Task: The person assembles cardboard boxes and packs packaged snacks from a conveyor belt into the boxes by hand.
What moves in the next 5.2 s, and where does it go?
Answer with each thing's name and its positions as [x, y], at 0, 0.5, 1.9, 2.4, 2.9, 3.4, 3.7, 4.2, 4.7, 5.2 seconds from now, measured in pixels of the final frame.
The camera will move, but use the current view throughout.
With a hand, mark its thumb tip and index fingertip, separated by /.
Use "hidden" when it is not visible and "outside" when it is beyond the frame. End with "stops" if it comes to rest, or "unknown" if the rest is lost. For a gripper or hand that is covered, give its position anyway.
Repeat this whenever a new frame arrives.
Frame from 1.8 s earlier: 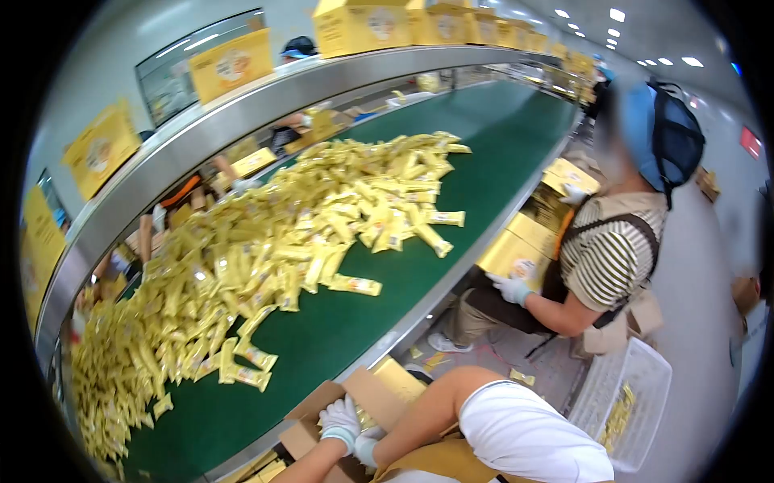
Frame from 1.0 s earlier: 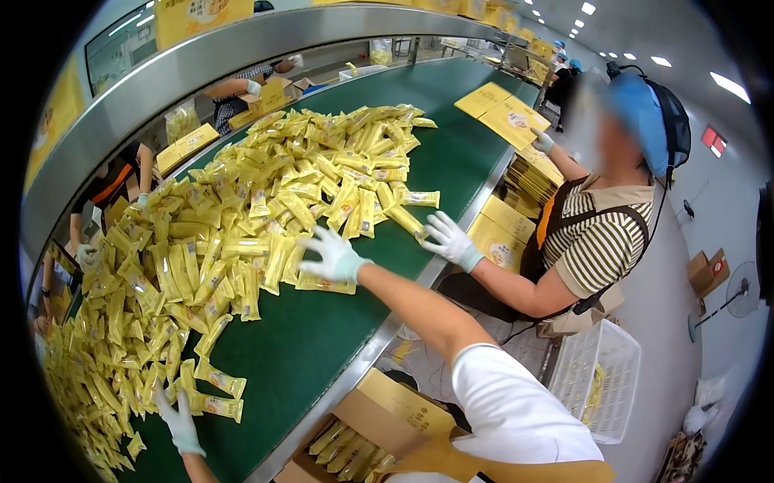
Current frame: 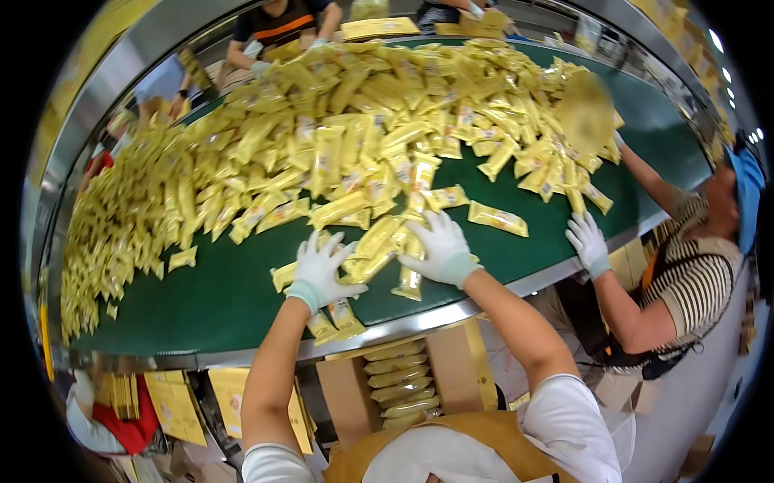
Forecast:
bunch of yellow snack packets: hidden [303, 315] [315, 256] [321, 283] [330, 272] [328, 280] [322, 283] [317, 291] [324, 287] [305, 280]
bunch of yellow snack packets: hidden [458, 258] [379, 296] [436, 295] [407, 240] [416, 252] [411, 255] [412, 280] [419, 282] [431, 285]
left hand: [359, 288]/[350, 245] [305, 310]/[268, 290] [307, 283]/[302, 255] [326, 316]/[302, 266] [332, 311]/[335, 260] [328, 319]/[326, 268] [325, 325]/[315, 277] [324, 325]/[309, 280] [329, 322]/[309, 279] [308, 313]/[270, 261]
right hand: [403, 259]/[412, 223] [473, 273]/[470, 254] [400, 296]/[392, 285] [441, 322]/[443, 269] [428, 268]/[416, 224] [426, 279]/[424, 234] [412, 285]/[421, 241] [420, 319]/[425, 271] [419, 315]/[428, 270] [420, 311]/[439, 254]

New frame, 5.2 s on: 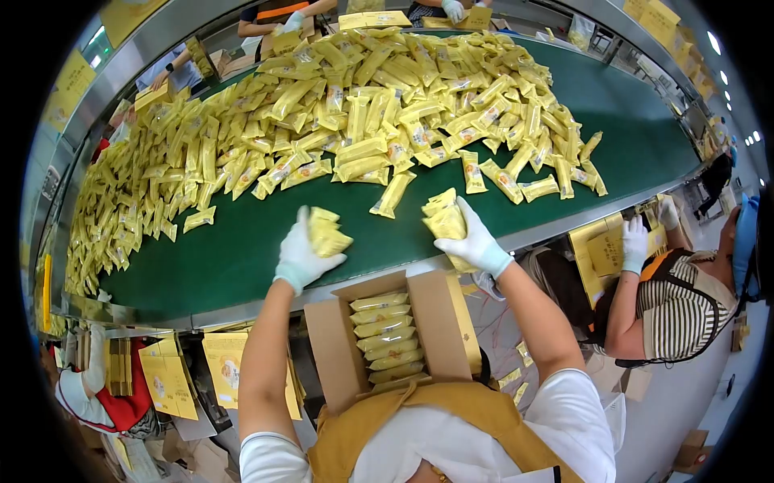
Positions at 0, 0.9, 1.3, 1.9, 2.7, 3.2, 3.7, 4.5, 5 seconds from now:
bunch of yellow snack packets: [324, 233] [313, 289] [386, 319] [384, 315] [365, 318] stops
bunch of yellow snack packets: [446, 225] [378, 365] [380, 379] [377, 364] stops
bunch of yellow snack packets: hidden hidden hidden [364, 169] [355, 196] [355, 209] [363, 206] [330, 214] [345, 238]
left hand: [333, 255]/[300, 207] [244, 293]/[296, 262] [386, 341]/[373, 291] [369, 350]/[378, 314] [271, 273]/[252, 261] [266, 273]/[251, 263] [262, 275]/[251, 264] [258, 276]/[249, 267] [256, 277]/[248, 268]
right hand: [440, 242]/[453, 199] [395, 389]/[361, 343] [391, 376]/[375, 358] [389, 367]/[381, 353] [338, 207]/[348, 178] [421, 221]/[433, 190] [379, 206]/[401, 190] [337, 230]/[341, 213] [353, 263]/[345, 209]

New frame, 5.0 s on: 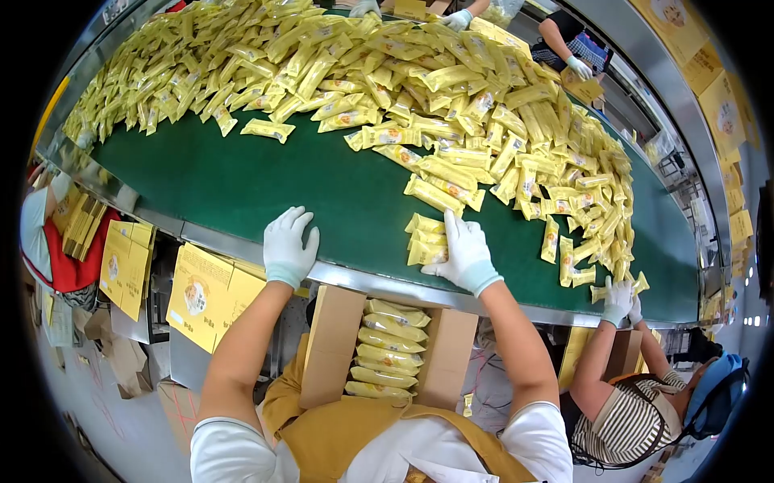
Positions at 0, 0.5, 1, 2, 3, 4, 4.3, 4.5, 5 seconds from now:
open yellow cardboard snack box: [388, 354] [388, 354] [388, 354] [388, 354] [388, 354] [362, 329] [381, 267] [368, 261] outside
bunch of yellow snack packets: [429, 242] [430, 199] [415, 232] [498, 298] [360, 352] hidden hidden hidden hidden
left hand: [313, 230]/[308, 216] [310, 229]/[306, 216] [306, 229]/[304, 215] [300, 228]/[300, 217] [293, 227]/[293, 215] [296, 262]/[295, 239] [327, 360]/[316, 305] [333, 324]/[315, 277] [276, 79]/[267, 51]
right hand: [426, 271]/[446, 216] [413, 222]/[441, 189] [411, 264]/[423, 213] [539, 285]/[491, 254] [339, 399]/[346, 355] [429, 316]/[434, 308] [455, 275]/[464, 287] [445, 281]/[454, 291] [641, 153]/[616, 85]

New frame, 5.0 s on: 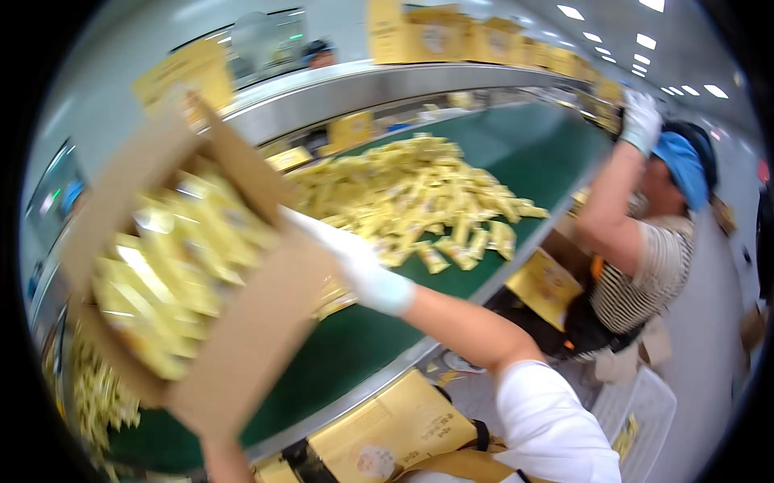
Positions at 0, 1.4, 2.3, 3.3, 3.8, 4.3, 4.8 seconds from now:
open yellow cardboard snack box: [193, 266] [195, 31] stops
folding yellow cardboard carton: [387, 440] [387, 440] [414, 464] outside outside outside outside
left hand: [186, 344]/[167, 329] [293, 432]/[277, 421] [326, 456]/[305, 449] outside/[388, 475] outside outside [332, 446]/[318, 432]
right hand: [312, 241]/[285, 214] [394, 399]/[382, 377] [401, 406]/[416, 388] [433, 382]/[431, 367] [448, 380]/[454, 354] [409, 425]/[409, 410] [391, 471]/[363, 420]

